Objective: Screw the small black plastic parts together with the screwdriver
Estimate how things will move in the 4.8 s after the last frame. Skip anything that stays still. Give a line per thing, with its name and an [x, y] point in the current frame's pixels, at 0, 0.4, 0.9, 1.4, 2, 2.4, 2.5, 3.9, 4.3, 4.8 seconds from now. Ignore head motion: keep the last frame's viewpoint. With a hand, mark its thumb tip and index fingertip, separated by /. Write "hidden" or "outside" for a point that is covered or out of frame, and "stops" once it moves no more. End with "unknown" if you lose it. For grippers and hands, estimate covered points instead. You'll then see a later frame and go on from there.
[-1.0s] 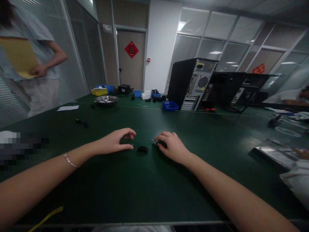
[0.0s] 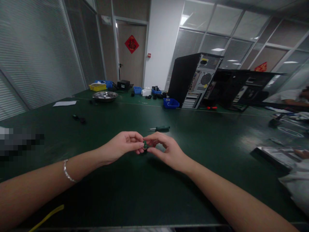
green-handled screwdriver: [161, 129] [161, 129] [161, 129] [161, 129] [161, 129] [161, 129] [161, 129] [127, 105] [187, 123] [184, 131]
small black plastic part: [144, 149] [144, 149] [140, 151] [142, 149] [142, 151] [142, 150] [143, 150] hidden [94, 115] [94, 115]
tiny green circuit board: [145, 146] [147, 141] [150, 141] [146, 148] [146, 148] hidden hidden hidden hidden hidden
left hand: [145, 146]/[145, 144] [146, 142]/[146, 142] [147, 155]/[147, 150] [147, 156]/[148, 143] [146, 157]/[148, 144] [147, 159]/[145, 146] [147, 159]/[145, 146] [97, 114]/[94, 113] [88, 109]/[85, 107] [85, 123]/[86, 118]
right hand: [149, 150]/[143, 139] [150, 146]/[149, 138] [152, 148]/[149, 138] [148, 153]/[145, 148] [148, 152]/[144, 148] [148, 153]/[144, 150] [148, 154]/[144, 149] [128, 108]/[126, 105] [190, 110]/[182, 117] [176, 124]/[181, 132]

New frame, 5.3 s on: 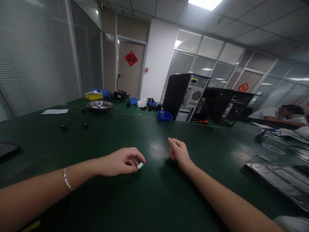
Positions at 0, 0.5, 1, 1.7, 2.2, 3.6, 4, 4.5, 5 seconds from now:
green-handled screwdriver: [174, 148] [157, 165] [158, 161] [155, 169] [156, 172] [152, 169] [154, 168] [154, 169] [153, 174]
small black plastic part: [140, 166] [130, 168] [132, 165] [136, 168] [136, 168] [136, 163] [132, 162] [132, 165] [135, 170]
left hand: [138, 172]/[146, 165] [133, 174]/[141, 171] [136, 168]/[142, 166] [137, 172]/[138, 168] [137, 172]/[136, 170] [137, 165]/[140, 162] [137, 166]/[138, 161] [128, 166]/[139, 164] [133, 173]/[136, 168]
right hand: [168, 139]/[173, 149] [155, 150]/[154, 153] [153, 162]/[150, 159] [151, 168]/[144, 163] [152, 170]/[143, 167] [148, 168]/[139, 163] [150, 166]/[143, 162] [150, 168]/[143, 164] [150, 172]/[142, 169]

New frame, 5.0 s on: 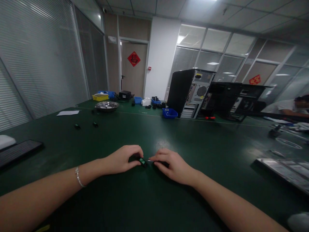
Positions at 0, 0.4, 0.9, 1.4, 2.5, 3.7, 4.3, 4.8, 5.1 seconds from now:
green-handled screwdriver: [160, 163] [161, 163] [160, 160] [159, 159] [164, 154] [160, 158] [160, 159] stops
small black plastic part: [142, 162] [143, 160] [143, 157] [143, 155] [141, 159] [146, 160] [94, 124] [87, 131] [87, 131]
left hand: [141, 164]/[144, 160] [142, 164]/[144, 161] [144, 161]/[148, 157] [144, 157]/[147, 154] [142, 162]/[143, 159] [141, 161]/[141, 163] [93, 126]/[91, 125] [79, 127]/[79, 123] [81, 126]/[79, 123]
right hand: [157, 164]/[149, 161] [158, 163]/[150, 161] [156, 162]/[148, 158] [155, 160]/[146, 154] [158, 153]/[152, 149] [157, 159]/[148, 155] [158, 160]/[150, 157] stops

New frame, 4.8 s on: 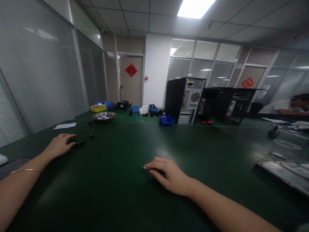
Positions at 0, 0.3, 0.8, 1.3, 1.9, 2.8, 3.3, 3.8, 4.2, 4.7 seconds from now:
green-handled screwdriver: [156, 170] [156, 172] [159, 165] [156, 163] [155, 168] [155, 169] [155, 169] [170, 152] [176, 150] [165, 160]
small black plastic part: [71, 140] [69, 140] [126, 154] [136, 170] [137, 174] [138, 171] [138, 171] [138, 169] [134, 172] hidden
left hand: [75, 141]/[75, 137] [76, 140]/[74, 137] [126, 156]/[131, 150] [132, 175]/[143, 169] [136, 179]/[140, 175] [140, 175]/[142, 172] [140, 174]/[142, 170] [138, 173]/[140, 169] [139, 174]/[140, 163] [127, 175]/[140, 175]
right hand: [152, 174]/[143, 169] [152, 173]/[144, 169] [156, 165]/[148, 161] [153, 165]/[148, 160] [152, 170]/[147, 168] [151, 173]/[145, 171] [150, 172]/[144, 171] [163, 151]/[162, 153] [167, 146]/[167, 150] [165, 163]/[159, 153]

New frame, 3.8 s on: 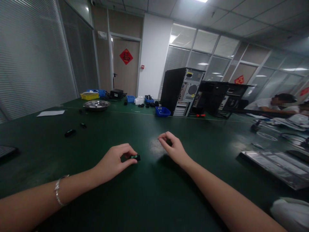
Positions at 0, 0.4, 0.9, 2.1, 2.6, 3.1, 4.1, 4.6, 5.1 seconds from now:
green-handled screwdriver: [168, 140] [173, 139] [161, 148] [151, 163] [151, 162] [154, 156] [150, 166] [152, 157] [151, 155]
small black plastic part: [136, 157] [132, 160] hidden [135, 161] [136, 161] [132, 160] [129, 163] stops
tiny green circuit board: [134, 157] [132, 158] hidden hidden hidden [131, 159] [130, 162] [130, 160] [131, 157]
left hand: [135, 161]/[137, 157] [136, 162]/[137, 151] [123, 163]/[137, 162] [133, 163]/[134, 163] [135, 164]/[133, 163] [128, 150]/[134, 151] [136, 171]/[134, 165] [132, 179]/[136, 153] [127, 173]/[128, 163]
right hand: [160, 140]/[159, 141] [164, 135]/[164, 139] [161, 151]/[156, 142] [149, 167]/[138, 159] [148, 167]/[138, 158] [150, 160]/[141, 151] [148, 170]/[138, 164] [147, 159]/[139, 151] [146, 156]/[142, 154]

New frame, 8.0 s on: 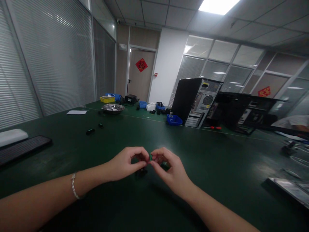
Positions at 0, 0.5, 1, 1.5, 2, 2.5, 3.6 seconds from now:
small black plastic part: [141, 171] [147, 172] [145, 173] [144, 171] [145, 169] [146, 168] [146, 164]
tiny green circuit board: [151, 157] [150, 162] [151, 163] [152, 160] [149, 167] [148, 167] hidden
left hand: [148, 165]/[150, 161] [143, 182]/[147, 172] [142, 182]/[149, 170] [142, 183]/[148, 167] [146, 180]/[149, 166] [147, 179]/[148, 166] [145, 172]/[150, 161]
right hand: [153, 164]/[151, 158] [152, 169]/[151, 164] [151, 169]/[151, 163] [153, 166]/[152, 160] [153, 174]/[150, 167] [151, 174]/[149, 168] [152, 176]/[146, 167]

